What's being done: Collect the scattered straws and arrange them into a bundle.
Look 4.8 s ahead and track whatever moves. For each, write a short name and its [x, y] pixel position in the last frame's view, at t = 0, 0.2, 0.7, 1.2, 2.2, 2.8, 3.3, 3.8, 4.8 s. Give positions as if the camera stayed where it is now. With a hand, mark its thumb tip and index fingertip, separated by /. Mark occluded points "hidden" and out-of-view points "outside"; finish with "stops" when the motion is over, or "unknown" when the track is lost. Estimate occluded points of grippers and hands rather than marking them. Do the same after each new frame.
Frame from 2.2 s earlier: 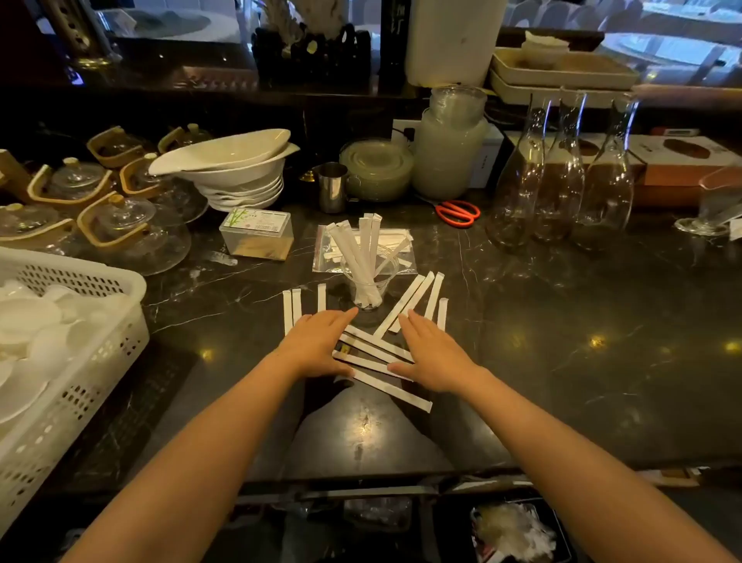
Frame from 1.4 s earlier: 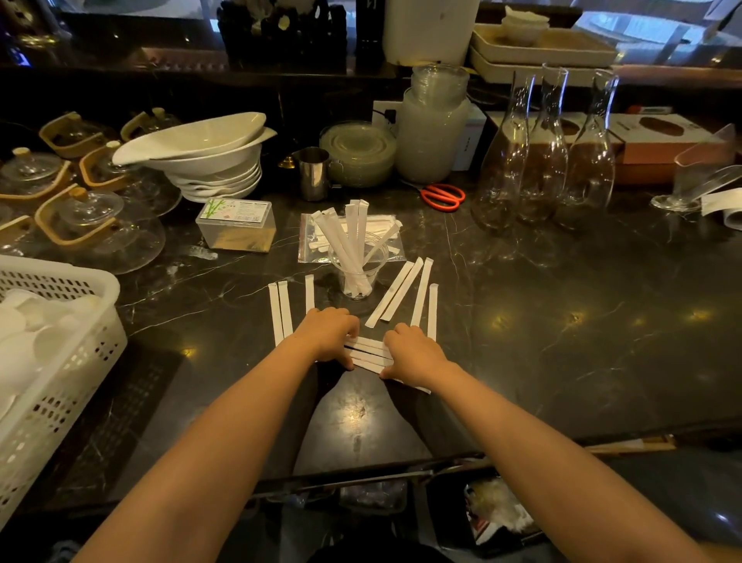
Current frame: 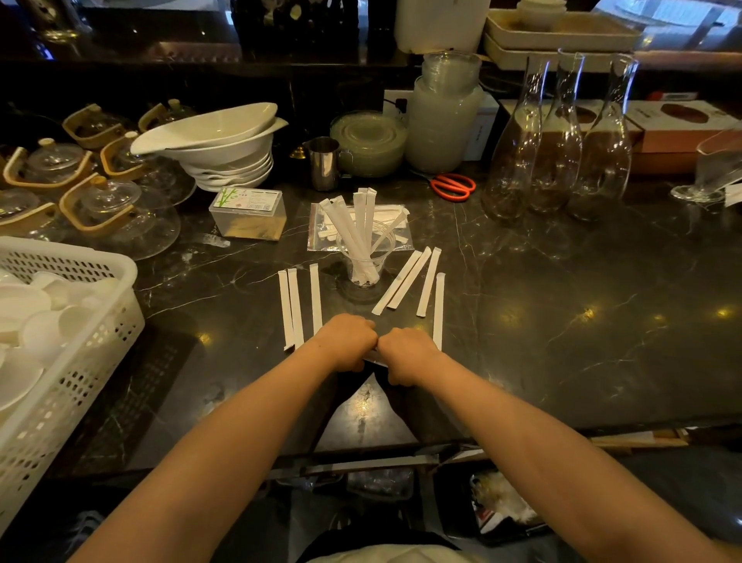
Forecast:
bundle of paper-wrapped straws: [376, 354] [376, 359] [380, 343] [385, 280] [380, 303] [383, 294] [371, 300] [369, 298] [348, 291]
four paper-wrapped straws: [419, 284] [419, 284] [419, 284] [419, 284] [419, 284] [419, 284] [420, 288] [435, 300] [363, 261]
left hand: [363, 353]/[370, 340] [365, 359]/[374, 345] [374, 335]/[369, 332] [401, 276]/[368, 209] [401, 295]/[405, 308] [398, 287]/[400, 307] [394, 294]/[383, 314] [390, 288]/[380, 309] [385, 300]/[382, 273]
right hand: [387, 365]/[383, 351] [388, 365]/[385, 355] [381, 350]/[388, 344] [372, 304]/[361, 317] [364, 330]/[362, 299] [451, 307]/[407, 264] [431, 297]/[393, 273] [428, 292]/[419, 289] [353, 278]/[345, 273]

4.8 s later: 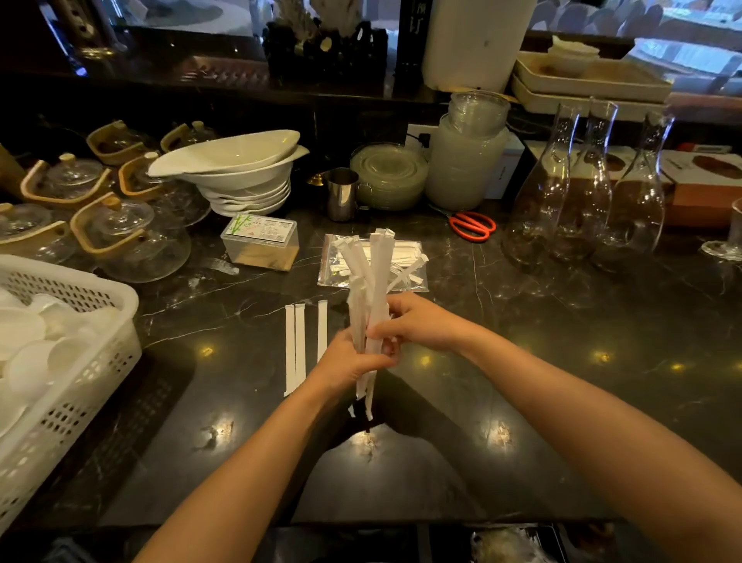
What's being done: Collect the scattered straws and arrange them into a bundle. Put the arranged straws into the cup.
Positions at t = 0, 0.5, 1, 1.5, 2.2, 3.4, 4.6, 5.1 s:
bundle of paper-wrapped straws: [358, 342] [343, 358] [318, 368] [220, 382] [224, 389] [339, 348] [388, 240] [384, 261]
three paper-wrapped straws: [303, 345] [303, 345] [303, 345] [298, 353] [315, 354] hidden hidden hidden
left hand: [398, 355]/[396, 327] [357, 352]/[372, 347] [328, 365]/[342, 367] [244, 347]/[238, 370] [248, 354]/[234, 384] [368, 367]/[370, 340] [392, 239]/[400, 226] [387, 265]/[391, 261]
right hand: [365, 331]/[357, 325] [331, 358]/[337, 329] [300, 369]/[306, 355] [285, 332]/[316, 319] [303, 352]/[308, 339] [335, 356]/[337, 345] [371, 215]/[369, 217] [368, 246]/[369, 247]

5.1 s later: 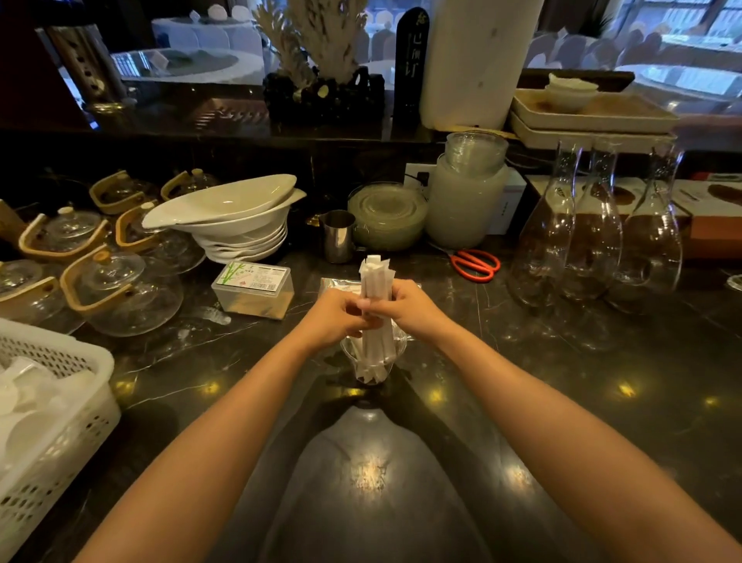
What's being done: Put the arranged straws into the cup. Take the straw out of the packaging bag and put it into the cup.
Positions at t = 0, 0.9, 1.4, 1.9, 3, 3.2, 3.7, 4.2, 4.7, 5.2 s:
bundle of paper-wrapped straws: [376, 316] [370, 328] [370, 329] [369, 332] [372, 325] stops
clear plastic zip bag: [354, 291] [354, 291] [354, 291] [354, 291] [354, 291] [354, 291] [371, 294] [370, 296] [371, 292] [363, 240]
small bunch of paper-wrapped straws: hidden hidden hidden hidden hidden hidden [372, 288] [372, 288] [372, 286] [363, 240]
left hand: [378, 320]/[383, 315] [375, 311]/[373, 275] [368, 311]/[365, 285] [346, 305]/[347, 279] [339, 265]/[324, 232] [329, 236]/[320, 216] [343, 288]/[316, 278] [331, 301]/[319, 303] [331, 294]/[325, 302] [316, 226]/[320, 235]
right hand: [357, 302]/[357, 303] [377, 296]/[367, 275] [386, 304]/[373, 289] [390, 313]/[363, 288] [374, 276]/[383, 232] [382, 238]/[395, 220] [403, 275]/[428, 275] [401, 301]/[420, 302] [399, 306]/[415, 311] [408, 261]/[410, 262]

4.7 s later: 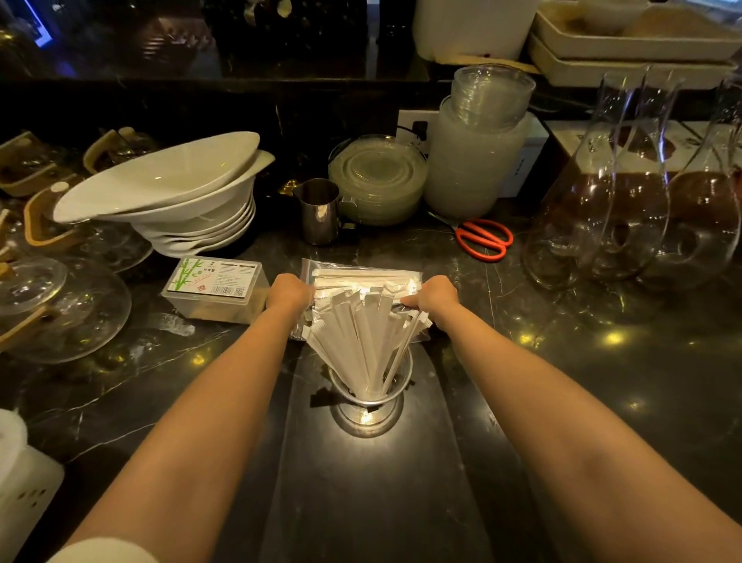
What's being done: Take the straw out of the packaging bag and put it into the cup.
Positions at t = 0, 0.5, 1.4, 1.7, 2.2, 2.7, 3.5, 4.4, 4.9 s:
clear plastic zip bag: [364, 294] [352, 241] [328, 282] [345, 463] outside outside outside outside outside
small bunch of paper-wrapped straws: [365, 282] [351, 233] [321, 294] [350, 544] outside outside outside outside outside
left hand: [316, 289]/[308, 297] [288, 211]/[294, 225] [281, 97]/[293, 148] [331, 343]/[354, 406] [324, 514]/outside [369, 549]/outside outside [372, 560]/outside [306, 528]/outside
right hand: [398, 300]/[415, 303] [408, 249]/[411, 253] [388, 338]/[380, 336] [385, 475]/[388, 490] outside outside outside [386, 551]/outside [444, 528]/outside

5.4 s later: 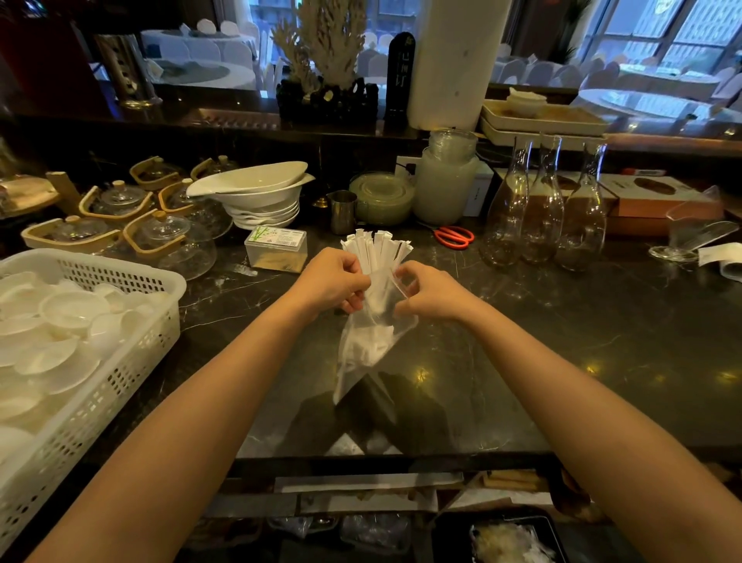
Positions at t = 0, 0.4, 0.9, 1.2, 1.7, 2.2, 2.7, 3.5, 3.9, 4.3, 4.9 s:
clear plastic zip bag: [371, 331] [385, 334] [375, 298] [381, 283] [396, 255] [384, 243] [375, 213] [382, 213] [380, 210] [380, 200] [382, 189]
small bunch of paper-wrapped straws: [371, 340] [382, 343] [370, 308] [372, 287] [387, 250] [374, 230] [367, 196] [386, 211] [380, 246] hidden hidden
left hand: [366, 281]/[363, 285] [376, 286]/[371, 298] [341, 331]/[385, 359] [342, 276]/[367, 275] [379, 242]/[382, 228] [375, 227]/[378, 218] [369, 194]/[375, 191] [388, 205]/[381, 186] [387, 200]/[382, 186] [368, 174]/[375, 173] [369, 156]/[379, 157]
right hand: [392, 310]/[389, 274] [375, 279]/[365, 281] [384, 240]/[357, 237] [406, 228]/[383, 216] [442, 224]/[434, 221] [398, 201]/[388, 214] [388, 200]/[381, 198] [397, 203]/[391, 193] [392, 203]/[387, 186] [396, 192]/[396, 190] [393, 195]/[392, 191]

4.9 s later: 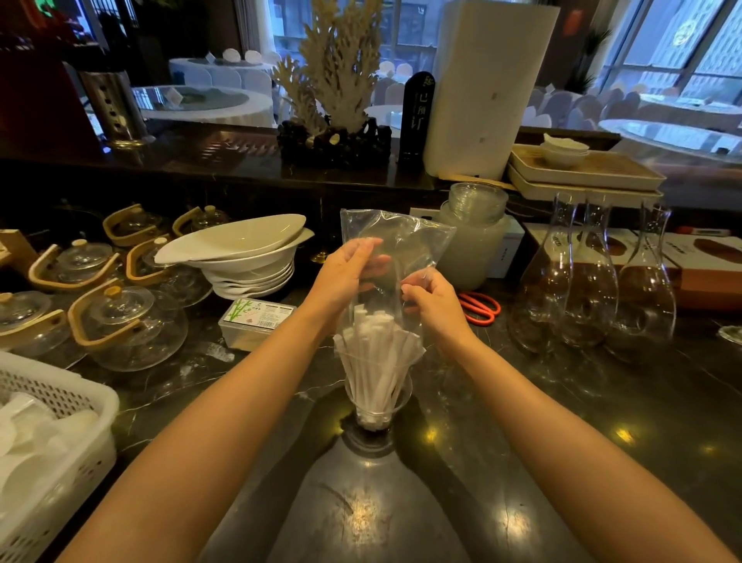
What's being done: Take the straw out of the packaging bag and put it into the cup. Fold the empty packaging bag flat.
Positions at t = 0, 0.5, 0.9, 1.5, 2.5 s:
clear plastic zip bag: [388, 282] [394, 235] [393, 188] [388, 197] [377, 324]
left hand: [371, 241]/[385, 239] [362, 185]/[381, 187] [348, 135]/[371, 136] [340, 178]/[340, 173] [341, 341]/[340, 322]
right hand: [402, 287]/[402, 287] [425, 226]/[427, 235] [428, 203]/[437, 202] [432, 231]/[435, 220] [425, 332]/[416, 317]

